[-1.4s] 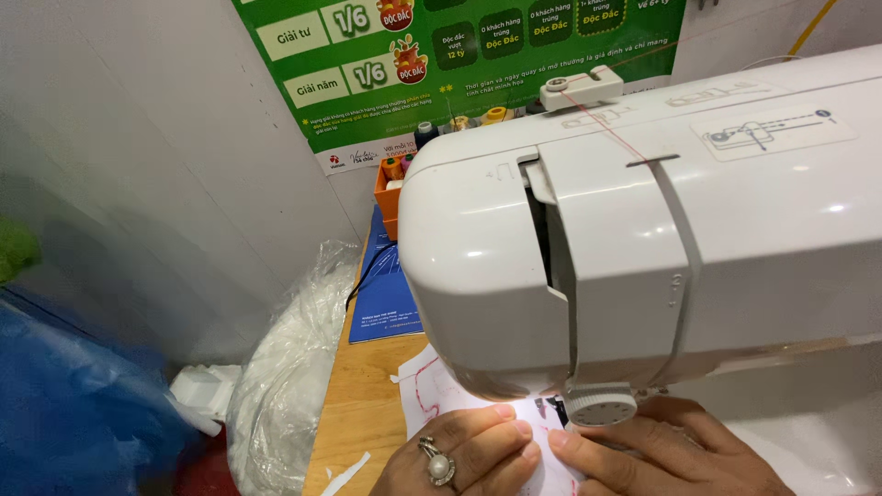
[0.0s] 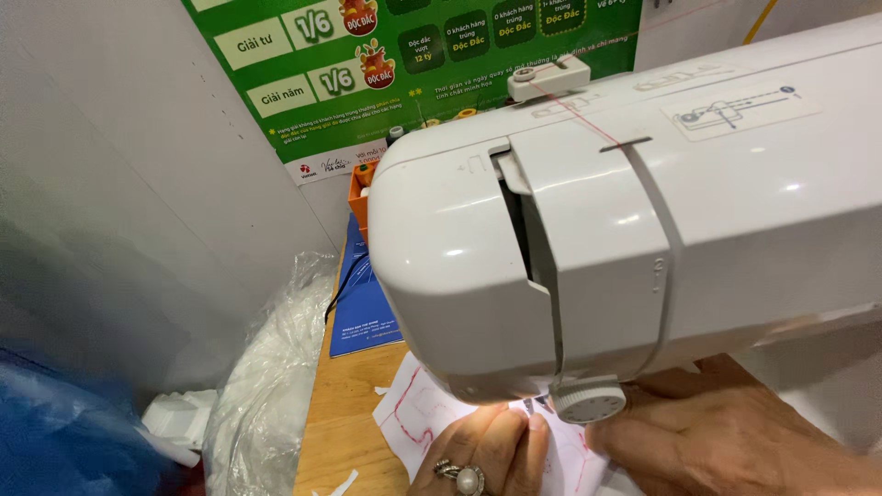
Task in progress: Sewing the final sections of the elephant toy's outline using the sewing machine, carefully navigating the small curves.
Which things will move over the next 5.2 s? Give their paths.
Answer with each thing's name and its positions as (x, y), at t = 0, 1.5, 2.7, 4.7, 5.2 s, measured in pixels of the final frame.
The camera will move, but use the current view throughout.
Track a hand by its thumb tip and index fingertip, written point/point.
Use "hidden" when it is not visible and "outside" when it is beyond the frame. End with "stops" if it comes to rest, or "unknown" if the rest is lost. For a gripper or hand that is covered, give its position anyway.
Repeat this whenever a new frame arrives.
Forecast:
right hand: (615, 491)/(583, 456) (616, 461)/(593, 453) (614, 456)/(588, 445) unknown

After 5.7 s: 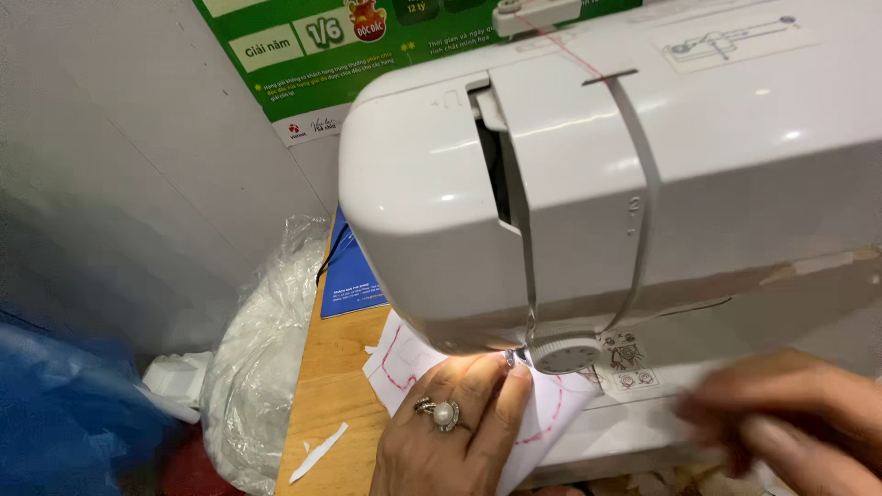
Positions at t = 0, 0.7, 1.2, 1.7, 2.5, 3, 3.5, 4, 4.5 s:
white fabric with red elephant outline: (471, 393) (475, 383) (466, 376) (465, 381) (471, 388) (467, 392) (470, 391) (467, 388) (460, 375)
left hand: (573, 471)/(522, 373) (512, 411)/(508, 380) (488, 396)/(493, 389) (496, 436)/(473, 410) (482, 439)/(493, 438) (474, 447)/(488, 434) (475, 458)/(486, 439) (479, 445)/(499, 432) (498, 426)/(509, 420)
right hand: (714, 394)/(648, 360) (597, 264)/(614, 252) (590, 280)/(590, 262) (614, 306)/(610, 283) (566, 468)/(522, 424) (555, 431)/(519, 424) (548, 437)/(512, 434) (569, 435)/(518, 421) (569, 445)/(531, 414)

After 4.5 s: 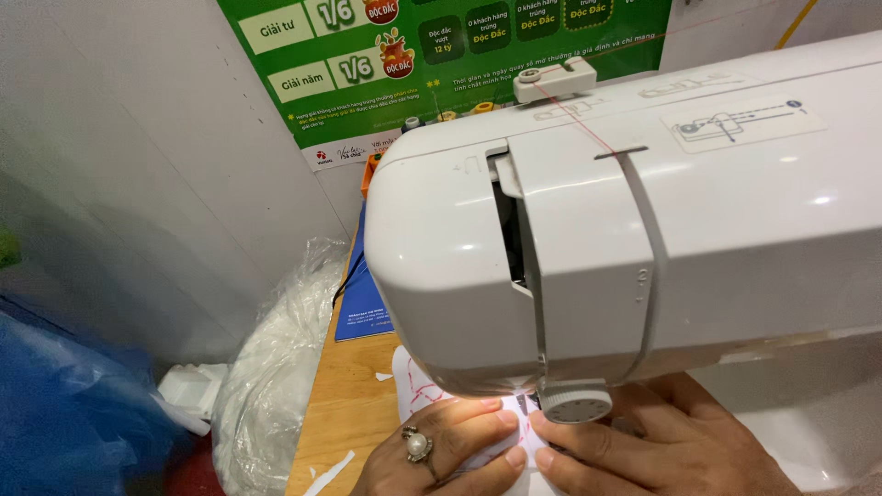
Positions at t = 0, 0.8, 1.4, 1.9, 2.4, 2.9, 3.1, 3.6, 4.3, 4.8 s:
white fabric with red elephant outline: (475, 411) (463, 402) (470, 402) (466, 404) (471, 407) (486, 421) (490, 428) (492, 443) (493, 455) (496, 456)
left hand: (512, 466)/(523, 461) (516, 435)/(528, 429) (482, 477)/(503, 449) (484, 472)/(503, 456) (511, 440)/(523, 434) (516, 432)/(530, 430) (498, 453)/(511, 460) (462, 477)/(500, 442) (493, 461)/(515, 442) (506, 459)/(528, 432)
right hand: (583, 491)/(545, 454) outside/(549, 429) (577, 476)/(534, 439) (584, 470)/(539, 436) (582, 490)/(543, 418) (573, 479)/(543, 428) (566, 483)/(524, 441) (562, 468)/(522, 444) (575, 474)/(534, 438) outside/(532, 439)

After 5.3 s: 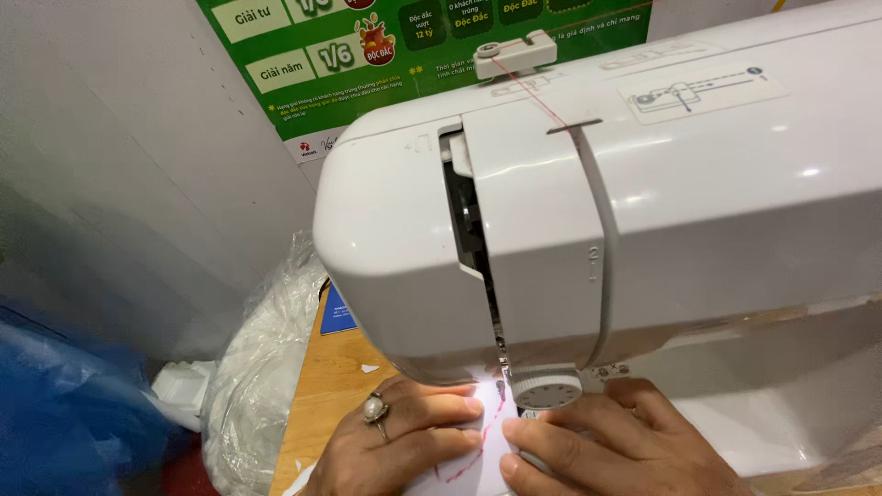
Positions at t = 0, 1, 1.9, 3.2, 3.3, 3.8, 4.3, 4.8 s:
white fabric with red elephant outline: (462, 444) (456, 436) (449, 433) (421, 428) (421, 428) (448, 428) (454, 423) (452, 420)
left hand: (453, 468)/(475, 443) (481, 440)/(494, 425) (394, 402)/(416, 375) (366, 364)/(373, 357) (363, 362)/(371, 356) (465, 462)/(484, 442) (477, 464)/(504, 443) (503, 425)/(513, 419)
right hand: (537, 486)/(520, 473) (562, 487)/(530, 448) (567, 479)/(527, 438) (577, 478)/(525, 436) (580, 475)/(528, 440) (574, 485)/(529, 433) (570, 468)/(538, 431) (588, 466)/(548, 411)

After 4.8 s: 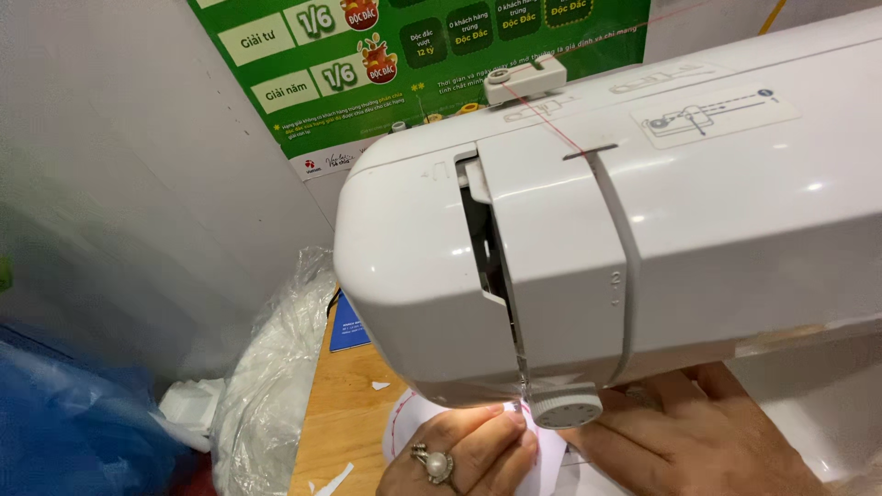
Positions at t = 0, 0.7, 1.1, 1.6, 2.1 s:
left hand: (521, 445)/(532, 439) (534, 434)/(541, 434) (532, 426)/(541, 430) (522, 420)/(540, 425) (529, 424)/(540, 427)
right hand: (609, 485)/(565, 429) (601, 485)/(561, 407) outside/(580, 427) outside/(580, 421) outside/(573, 412)

